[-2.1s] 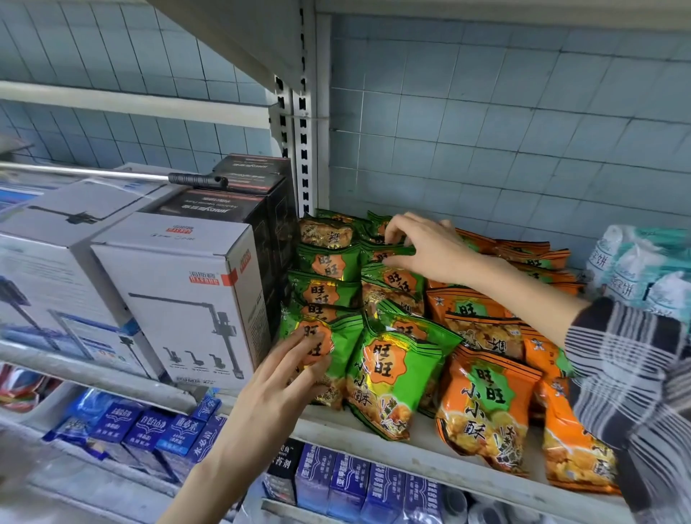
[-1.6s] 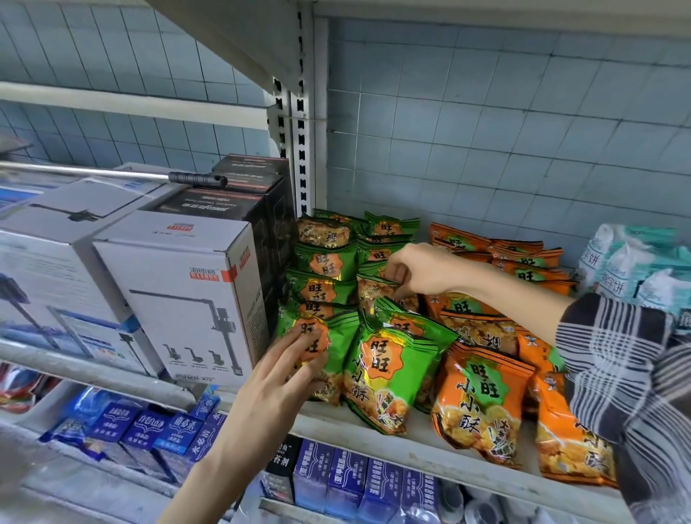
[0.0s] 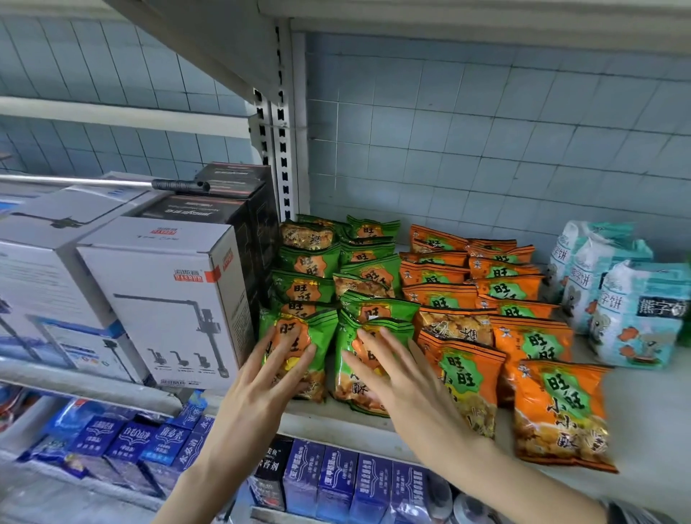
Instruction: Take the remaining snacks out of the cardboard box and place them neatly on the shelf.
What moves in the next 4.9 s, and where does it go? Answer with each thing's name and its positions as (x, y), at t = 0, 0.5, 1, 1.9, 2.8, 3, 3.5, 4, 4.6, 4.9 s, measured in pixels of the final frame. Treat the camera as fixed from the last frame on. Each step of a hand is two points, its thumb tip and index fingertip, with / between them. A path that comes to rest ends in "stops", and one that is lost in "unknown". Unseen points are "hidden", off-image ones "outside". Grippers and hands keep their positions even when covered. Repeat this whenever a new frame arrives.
teal koala biscuit bag: (639, 316) (639, 316) (639, 316) (639, 316) (639, 316) (639, 316) (626, 315) (626, 315) (620, 312) (619, 312)
teal koala biscuit bag: (592, 279) (592, 279) (592, 279) (592, 279) (592, 279) (592, 279) (592, 279) (592, 279) (592, 279) (609, 249)
left hand: (274, 397)/(312, 339) (308, 369)/(312, 339) (400, 421)/(379, 352) (481, 421)/(493, 383) (654, 305)/(631, 256) (646, 296)/(626, 247) (621, 283)/(603, 248) (632, 265)/(607, 278) (616, 266)/(600, 256) (607, 248)/(598, 245)
right hand: (414, 396)/(344, 343) (403, 406)/(345, 348) (514, 415)/(518, 375) (571, 429)/(589, 370) outside (690, 317)/outside (659, 289)/(671, 259) (671, 272)/(655, 268) (663, 264)/(678, 269) (669, 246)/(662, 254)

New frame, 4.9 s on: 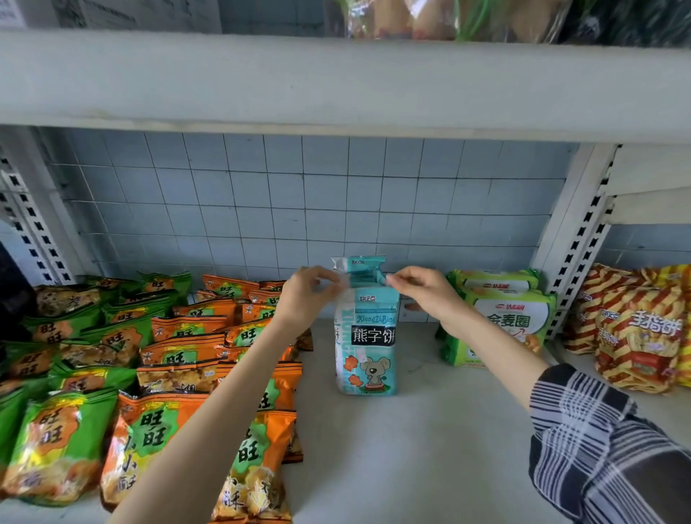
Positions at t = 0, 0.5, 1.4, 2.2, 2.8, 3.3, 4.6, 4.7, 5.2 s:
teal koala biscuit bag: (365, 281) (361, 279) (364, 281) (361, 299) stops
left hand: (341, 283)/(338, 280) (335, 272)/(336, 273) (335, 264)/(334, 267) (346, 308)/(336, 288) (348, 324)/(331, 281) (363, 313)/(348, 262) (490, 349)/(470, 301) (494, 358)/(474, 308) (577, 372)/(539, 320)
right hand: (386, 277)/(386, 284) (374, 279)/(373, 272) (380, 268)/(389, 271) (367, 328)/(375, 289) (353, 342)/(371, 291) (401, 351)/(409, 321) (549, 351)/(567, 300) (578, 361)/(589, 310) outside

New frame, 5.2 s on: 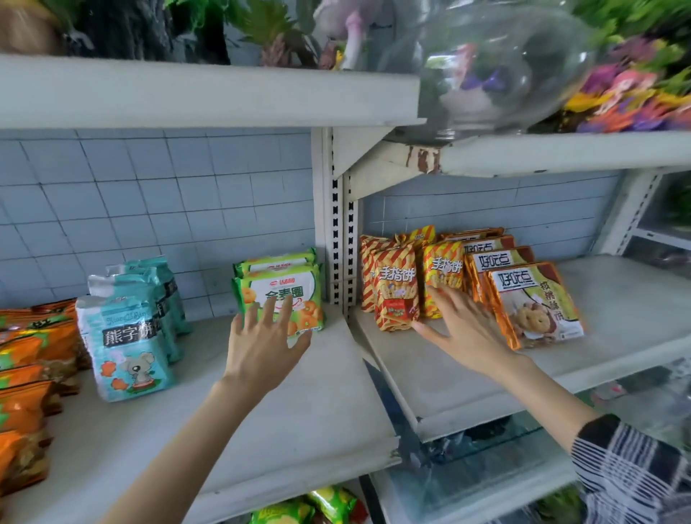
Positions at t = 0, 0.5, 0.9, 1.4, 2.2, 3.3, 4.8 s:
yellow striped finger biscuit bag: (444, 276) (444, 276) (444, 278) (436, 279) (430, 278) stops
orange walnut cookie pack: (533, 306) (533, 306) (533, 306) (533, 306) (533, 306) (533, 306) (520, 313)
left hand: (308, 324)/(287, 288) (405, 297)/(376, 259) (418, 278)/(386, 244) (407, 276)/(385, 250) (398, 282)/(368, 250) (400, 292)/(376, 264) (513, 291)/(476, 260)
right hand: (414, 321)/(427, 281) (462, 279)/(468, 242) (431, 260)/(432, 231) (421, 261)/(423, 239) (420, 264)/(430, 236) (437, 278)/(442, 249) (546, 292)/(539, 253)

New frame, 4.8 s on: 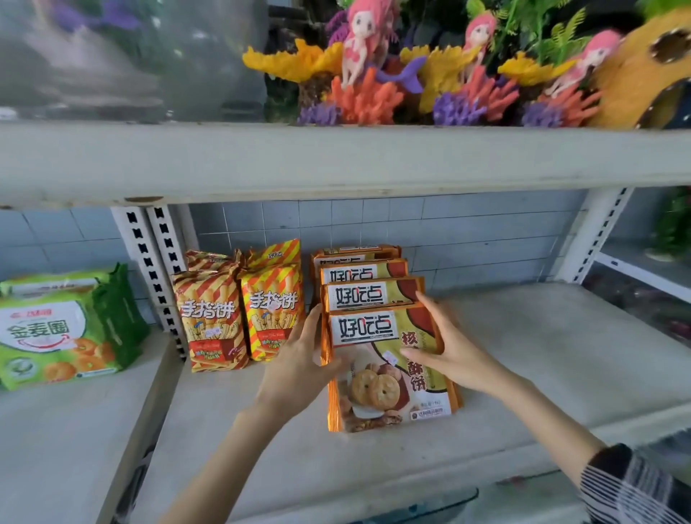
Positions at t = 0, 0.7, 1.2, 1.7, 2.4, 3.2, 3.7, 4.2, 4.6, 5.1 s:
left hand: (351, 348)/(319, 297) (355, 345)/(340, 298) (354, 345)/(329, 300) (358, 342)/(340, 302) (363, 343)/(341, 307) (361, 343)/(339, 308) (364, 347)/(346, 312) (364, 353)/(347, 317) (362, 355)/(348, 316) (358, 362)/(349, 318)
right hand: (399, 351)/(414, 291) (398, 348)/(420, 297) (396, 274)/(393, 251) (382, 276)/(379, 259) (385, 281)/(382, 263) (391, 261)/(392, 244) (410, 286)/(398, 276) (411, 294)/(397, 286) (394, 299)/(380, 280) (393, 284)/(382, 269)

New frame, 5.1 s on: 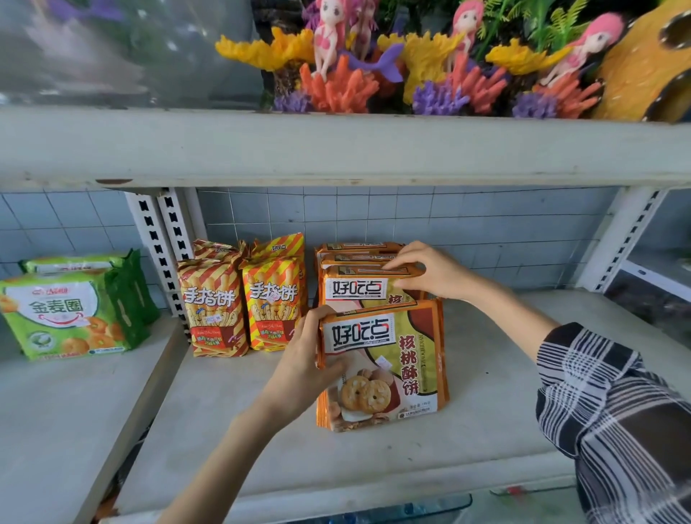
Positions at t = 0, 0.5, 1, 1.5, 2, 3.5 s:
orange walnut cookie pack: (381, 364) (382, 365) (377, 329) (376, 323) stops
orange walnut cookie pack: (370, 290) (375, 279) (375, 279) (377, 263) (377, 262) (371, 272)
left hand: (348, 357)/(340, 313) (350, 356)/(342, 311) (345, 318)/(329, 281) (350, 332)/(335, 278) (357, 329)/(345, 279) (204, 328)/(206, 285)
right hand: (392, 282)/(382, 266) (406, 350)/(426, 290) (393, 333)/(420, 281) (384, 340)/(423, 266) (384, 334)/(417, 266) (260, 310)/(273, 263)

